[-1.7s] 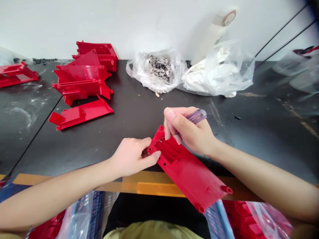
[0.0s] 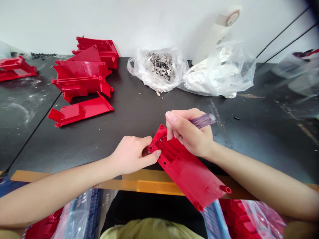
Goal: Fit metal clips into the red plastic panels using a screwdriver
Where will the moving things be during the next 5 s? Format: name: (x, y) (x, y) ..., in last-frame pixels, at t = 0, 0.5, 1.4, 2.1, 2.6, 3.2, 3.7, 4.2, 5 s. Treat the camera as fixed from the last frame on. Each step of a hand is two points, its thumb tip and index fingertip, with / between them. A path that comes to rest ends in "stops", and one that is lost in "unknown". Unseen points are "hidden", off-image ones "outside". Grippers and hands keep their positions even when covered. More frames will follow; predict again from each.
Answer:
purple-handled screwdriver: (190, 125) (188, 128) (187, 131) (191, 129) (191, 132) (191, 135) (190, 134) (191, 137) (189, 137)
right hand: (162, 115)/(177, 141) (163, 114)/(176, 140) (163, 116)/(177, 142) (169, 114)/(178, 142) (169, 117)/(177, 144) (170, 119)/(174, 146) (170, 119)/(174, 145) (170, 122)/(176, 148) (169, 121)/(174, 147)

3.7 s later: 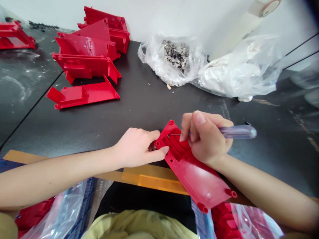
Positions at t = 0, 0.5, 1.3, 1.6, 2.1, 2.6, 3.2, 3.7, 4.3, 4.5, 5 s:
purple-handled screwdriver: (215, 133) (216, 136) (214, 137) (214, 136) (214, 136) (212, 135) (259, 110) (217, 123) (220, 125) (214, 126) (218, 127)
right hand: (193, 113)/(190, 144) (192, 116)/(191, 146) (191, 116)/(189, 145) (192, 117)/(189, 145) (191, 116)/(189, 146) (189, 116)/(188, 146) (237, 77)/(223, 119) (201, 101)/(198, 130) (205, 103)/(198, 132) (204, 104)/(197, 133) (202, 108)/(200, 135)

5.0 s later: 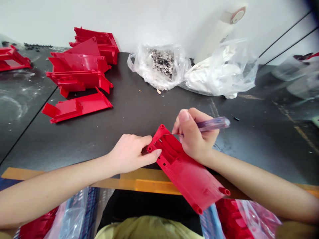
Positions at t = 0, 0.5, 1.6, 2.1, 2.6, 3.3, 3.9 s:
purple-handled screwdriver: (197, 128) (194, 128) (189, 125) (190, 121) (188, 130) (186, 125) (183, 130)
right hand: (181, 112)/(184, 136) (178, 111)/(179, 134) (170, 108)/(184, 131) (174, 105)/(183, 128) (169, 126)/(175, 138) (170, 112)/(179, 135) (161, 118)/(183, 135)

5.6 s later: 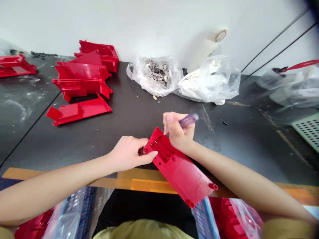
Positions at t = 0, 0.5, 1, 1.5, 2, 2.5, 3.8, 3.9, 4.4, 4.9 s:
purple-handled screwdriver: (179, 125) (176, 134) (175, 126) (172, 139) (176, 131) (172, 134) (172, 134) (173, 132) (177, 126) (178, 120)
right hand: (166, 113)/(171, 133) (159, 124)/(170, 140) (162, 113)/(171, 134) (149, 129)/(172, 141) (160, 120)/(173, 138) (152, 123)/(174, 138) (153, 123)/(175, 137) (153, 124)/(175, 137) (159, 116)/(177, 131) (169, 104)/(170, 126)

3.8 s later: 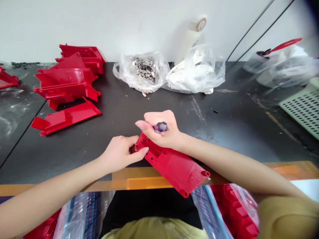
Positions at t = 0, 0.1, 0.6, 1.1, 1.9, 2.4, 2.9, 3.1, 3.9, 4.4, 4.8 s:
purple-handled screwdriver: (157, 129) (157, 127) (161, 121) (162, 114) (164, 118) (162, 117) (163, 119) (164, 118) (159, 122) (157, 116) (158, 122)
right hand: (136, 121)/(161, 132) (136, 122)/(160, 132) (140, 113)/(162, 126) (149, 100)/(156, 121) (148, 106)/(158, 127) (146, 106)/(157, 127) (149, 106)/(158, 128) (148, 106)/(157, 128) (141, 111)/(157, 133) (141, 112)/(149, 124) (135, 114)/(155, 137)

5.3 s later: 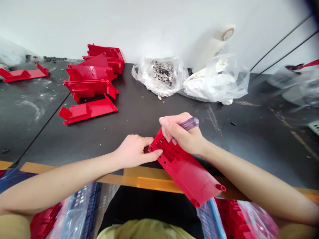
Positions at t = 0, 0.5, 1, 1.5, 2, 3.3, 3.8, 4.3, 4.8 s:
purple-handled screwdriver: (180, 128) (179, 131) (186, 121) (175, 129) (182, 128) (177, 132) (177, 132) (177, 130) (173, 131)
right hand: (159, 118)/(175, 139) (157, 118)/(174, 140) (166, 107)/(176, 132) (155, 119)/(171, 138) (160, 119)/(173, 140) (156, 121)/(169, 144) (157, 121)/(172, 141) (156, 119)/(171, 139) (153, 121)/(168, 141)

